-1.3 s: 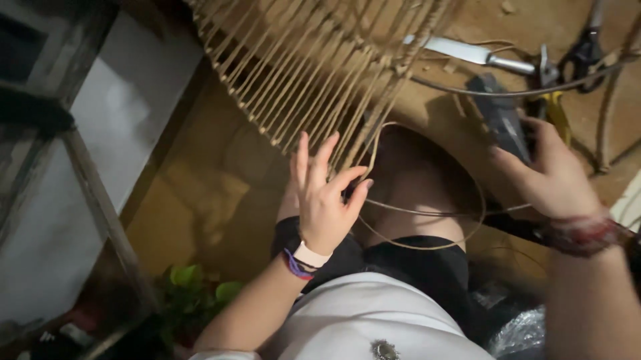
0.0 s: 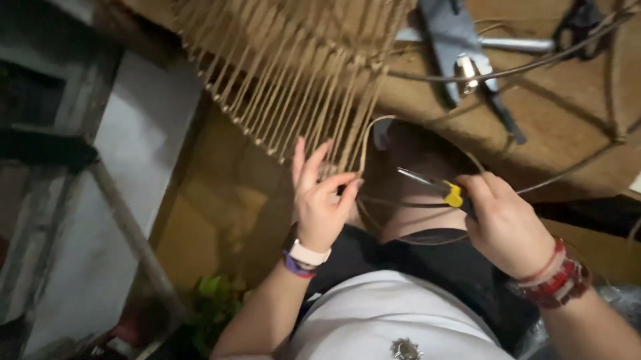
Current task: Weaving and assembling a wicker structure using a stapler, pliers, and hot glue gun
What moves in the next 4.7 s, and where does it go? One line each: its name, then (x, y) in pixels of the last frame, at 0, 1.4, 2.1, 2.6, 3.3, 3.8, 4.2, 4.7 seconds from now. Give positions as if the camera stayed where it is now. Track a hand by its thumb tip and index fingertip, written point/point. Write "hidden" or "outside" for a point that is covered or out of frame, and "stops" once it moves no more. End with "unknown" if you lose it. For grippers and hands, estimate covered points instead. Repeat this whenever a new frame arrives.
yellow-handled pliers: (453, 194) (434, 178) (538, 104) stops
tan weaving cord: (456, 148) (366, 127) (427, 129) stops
left hand: (355, 179)/(356, 178) (358, 180)/(342, 188) (594, 166)/(600, 149) outside outside outside outside outside
right hand: (476, 213)/(458, 181) (461, 187)/(445, 156) (627, 58)/(627, 51) outside outside outside outside (639, 256)/outside

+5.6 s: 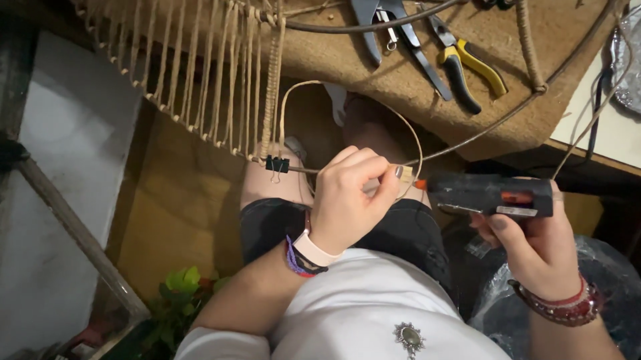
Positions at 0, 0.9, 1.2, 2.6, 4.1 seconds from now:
black hot glue gun: (491, 196) (501, 187) (502, 184) hidden hidden
small tan paper strip: (403, 174) (416, 177) (421, 176) (307, 159) (265, 170)
tan weaving cord: (346, 88) (346, 88) (346, 88) (346, 88) (286, 219)
left hand: (391, 166)/(376, 190) (406, 168)/(387, 191) (415, 169)/(396, 190) (304, 154)/(315, 155) (261, 174)/(269, 171)

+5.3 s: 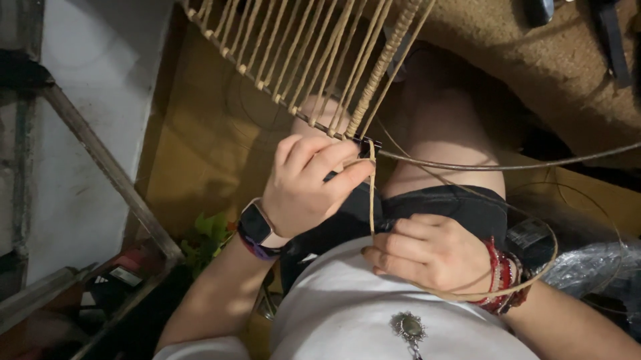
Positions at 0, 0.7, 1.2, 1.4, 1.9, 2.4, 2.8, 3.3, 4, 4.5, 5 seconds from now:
small tan paper strip: (363, 163) (365, 166) (367, 169) hidden hidden hidden (366, 179) (377, 169) (382, 156) stops
tan weaving cord: (373, 220) (376, 222) (380, 220) (379, 221) (380, 223) (384, 225) (381, 232) (378, 230) (401, 244) (407, 234) (433, 230)
left hand: (360, 161)/(371, 167) (375, 168)/(384, 170) (391, 165)/(382, 141) (383, 164)/(386, 162) (385, 164)/(380, 174) (372, 189)/(387, 159) (362, 184)/(350, 202) (376, 182)/(371, 159) (376, 175)/(373, 154) stops
right hand: (374, 268)/(364, 255) (377, 269)/(369, 253) (383, 269)/(373, 253) (383, 271)/(371, 253) (385, 270)/(374, 253) (389, 275)/(378, 254) (382, 275)/(377, 265) (380, 287)/(372, 272) (487, 243)/(468, 260) (430, 142)/(429, 140) outside

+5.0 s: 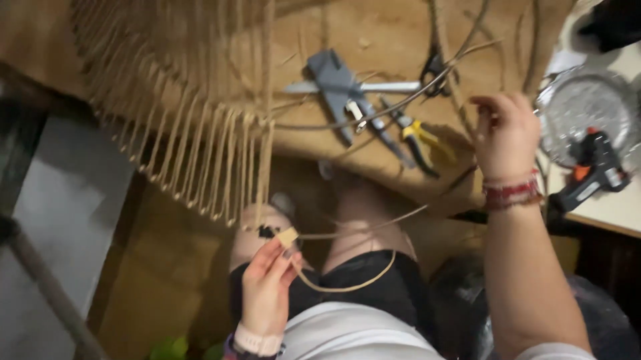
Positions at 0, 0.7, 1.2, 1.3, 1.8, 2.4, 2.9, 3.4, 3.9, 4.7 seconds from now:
black-handled scissors: (437, 66) (489, 93) (348, 255) (336, 262) (315, 262) (318, 257) (412, 178) (414, 87) stops
black hot glue gun: (598, 165) (598, 165) (598, 165) (598, 165) (598, 165) (598, 165) (598, 165) (598, 165) (613, 163) (462, 234)
tan weaving cord: (330, 290) (345, 272) (319, 288) (314, 293) (307, 288) (307, 284) (314, 278) stops
left hand: (286, 254)/(283, 238) (293, 248)/(285, 233) (291, 249)/(285, 234) (291, 249)/(285, 234) (293, 249)/(286, 235) (294, 248)/(287, 233) (282, 259)/(275, 251) (412, 261)/(420, 255) (481, 246)/(496, 238) (468, 320)/(477, 248)
right hand: (484, 108)/(469, 100) (494, 112)/(506, 82) (355, 286)/(350, 259) (341, 291)/(339, 267) (314, 292)/(318, 267) (313, 284)/(318, 263) (416, 212)/(430, 195) (463, 150)/(463, 129) (588, 187)/outside (459, 266)/(473, 229)

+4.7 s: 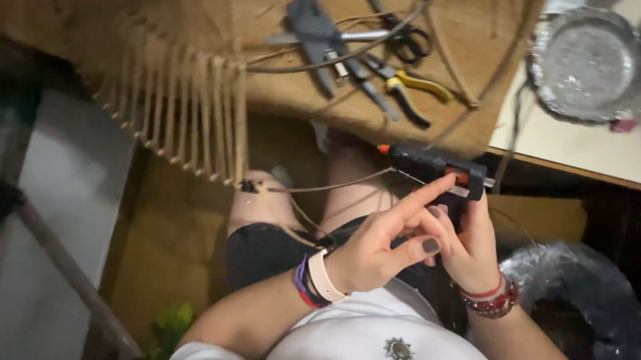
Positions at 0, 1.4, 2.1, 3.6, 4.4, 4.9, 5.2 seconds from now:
black hot glue gun: (443, 172) (291, 172) (289, 179) (307, 160) (608, 102) (608, 78) (592, 79)
tan weaving cord: (295, 235) (286, 250) (281, 251) (283, 249) (276, 230) stops
left hand: (436, 243)/(453, 180) (267, 217)/(265, 197) (267, 217)/(263, 198) (269, 219)/(268, 198) (396, 196)/(398, 174) (472, 183)/(477, 168) (388, 188)/(400, 173)
right hand: (442, 210)/(457, 171) (320, 182)/(319, 172) (315, 185)/(322, 181) (334, 174)/(332, 164) (598, 131)/(588, 124) (597, 106)/(619, 115) (430, 154)/(421, 148)

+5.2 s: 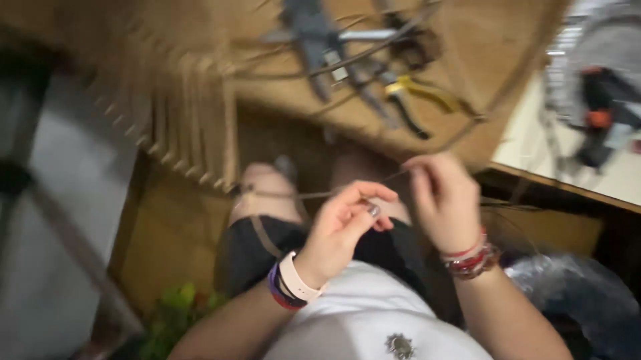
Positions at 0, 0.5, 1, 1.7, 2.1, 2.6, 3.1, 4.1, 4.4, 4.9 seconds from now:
small tan paper strip: (249, 202) (249, 202) (256, 201) (250, 197) (236, 198) (215, 196) (224, 199) (215, 210) (209, 207) (209, 207)
tan weaving cord: (265, 240) (267, 239) (283, 227) (285, 222) (280, 220) (278, 220) (276, 223) (274, 224) (277, 219) (289, 196)
left hand: (373, 210)/(389, 193) (236, 216)/(246, 210) (261, 205)/(269, 193) (265, 205)/(274, 193) (258, 207)/(260, 198) (243, 204)/(248, 212) (260, 198)/(264, 226) (245, 194)/(260, 221) (232, 200)/(254, 219) (231, 206)/(247, 218)
right hand: (425, 172)/(415, 165) (260, 237)/(259, 240) (272, 232)/(272, 237) (276, 228)/(276, 232) (270, 227)/(275, 233) (280, 225)/(284, 228) (272, 233)/(273, 230) (266, 232)/(270, 232) (269, 230)/(272, 230) (291, 205)/(288, 200)

